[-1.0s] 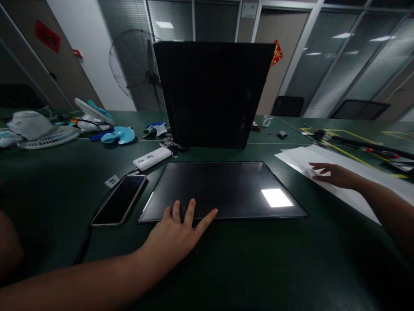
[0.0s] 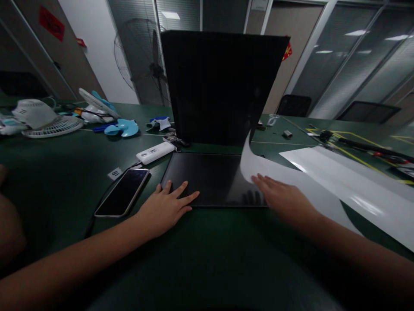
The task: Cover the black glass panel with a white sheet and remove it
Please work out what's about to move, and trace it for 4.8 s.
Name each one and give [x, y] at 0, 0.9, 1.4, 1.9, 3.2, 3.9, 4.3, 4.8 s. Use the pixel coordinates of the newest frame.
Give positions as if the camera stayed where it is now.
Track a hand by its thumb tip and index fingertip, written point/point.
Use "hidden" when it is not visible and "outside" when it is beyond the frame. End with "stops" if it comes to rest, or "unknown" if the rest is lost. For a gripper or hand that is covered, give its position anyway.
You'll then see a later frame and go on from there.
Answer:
matte white sheet: [294, 183] [231, 180] [231, 181] [231, 181] [231, 181] [231, 181] [231, 181] hidden
matte white sheet: [353, 187] [353, 187] [353, 187] [359, 186] [356, 185] [249, 180] [230, 179] [227, 179]
left hand: [190, 207]/[198, 192] [193, 211]/[194, 196] [193, 210]/[192, 195] [195, 211]/[192, 185] [193, 206]/[189, 178] [192, 207]/[183, 170] [193, 209]/[188, 185] [193, 208]/[187, 189]
right hand: [270, 193]/[253, 179] [236, 199]/[224, 182] unknown

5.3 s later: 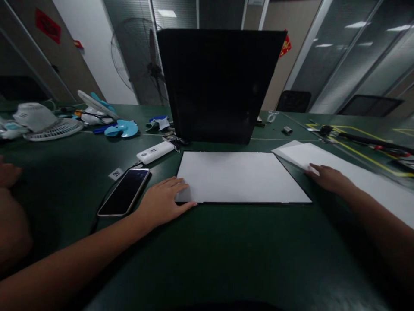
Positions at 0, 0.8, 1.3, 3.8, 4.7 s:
matte white sheet: [349, 175] [257, 172] [234, 176] stops
glossy white sheet: hidden [354, 182] [354, 182] hidden [301, 173]
left hand: [195, 203]/[189, 187] [195, 202]/[185, 170] [195, 202]/[189, 176] [194, 204]/[190, 185] [195, 204]/[190, 185]
right hand: [307, 170]/[310, 167] [259, 192]/[249, 185] [278, 174]/[277, 167] unknown

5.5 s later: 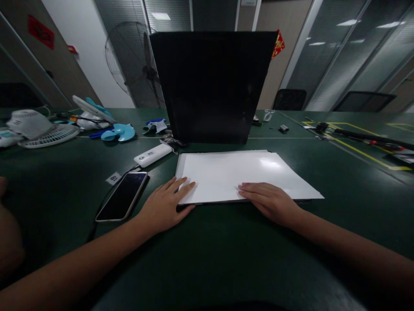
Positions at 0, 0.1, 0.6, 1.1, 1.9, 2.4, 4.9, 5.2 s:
black glass panel: hidden hidden hidden hidden hidden hidden [307, 215] [311, 202]
glossy white sheet: [238, 176] [237, 176] [233, 176] [230, 176] [231, 177] [231, 177] [327, 190] [326, 185]
left hand: [193, 207]/[194, 183] [192, 206]/[192, 181] [193, 207]/[191, 186] [193, 204]/[186, 186] [191, 203]/[186, 185] [192, 203]/[185, 185] [248, 184]/[250, 180] [263, 174]/[275, 171]
right hand: [254, 200]/[238, 195] [254, 200]/[237, 195] [250, 203]/[233, 192] [280, 170]/[277, 163] [275, 180]/[276, 170] [291, 200]/[281, 174] unknown

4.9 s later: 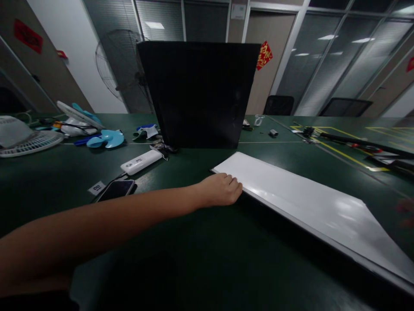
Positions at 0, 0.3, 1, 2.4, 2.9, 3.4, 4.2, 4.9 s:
black glass panel: [294, 220] [299, 206] [307, 200] [222, 196] [225, 192] stops
matte white sheet: hidden hidden hidden [272, 153] [276, 153] [280, 154] [248, 191] [223, 190]
glossy white sheet: [304, 197] [309, 190] [315, 182] [329, 175] stops
left hand: [236, 190]/[239, 186] [251, 179]/[263, 176] [265, 177]/[278, 175] [175, 242]/[198, 221] [185, 225]/[195, 201] [185, 228]/[191, 201] [184, 244]/[191, 213] [179, 212]/[169, 208]

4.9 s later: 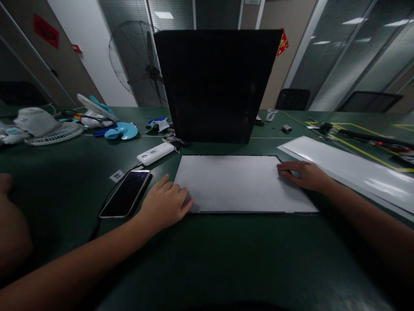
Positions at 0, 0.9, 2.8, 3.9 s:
glossy white sheet: [353, 170] [353, 170] [340, 172] [339, 175]
left hand: [195, 201]/[184, 197] [214, 240]/[223, 208] [189, 197]/[198, 191] [188, 200]/[198, 191]
right hand: [284, 175]/[278, 170] [287, 171]/[281, 165] [304, 165]/[310, 164] [306, 163]/[308, 160]

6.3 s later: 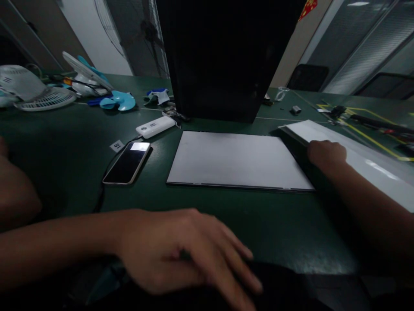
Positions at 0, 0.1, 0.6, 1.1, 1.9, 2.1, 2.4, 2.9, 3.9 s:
glossy white sheet: [353, 158] [359, 159] [291, 155] [241, 160] [237, 159] stops
left hand: [213, 279]/outside [204, 198]/[227, 204] [191, 182]/[195, 159] [186, 182]/[197, 181] [186, 183]/[198, 175] [186, 184]/[198, 176] [187, 184]/[198, 176] [188, 184]/[198, 177] [188, 184]/[197, 162]
right hand: [314, 151]/[314, 152] [319, 145]/[321, 146] [277, 162]/[272, 158] [248, 185]/[235, 176] [247, 187]/[236, 178] [248, 187]/[237, 179] [249, 187]/[237, 179] [250, 187]/[237, 180] [247, 193]/[235, 168]

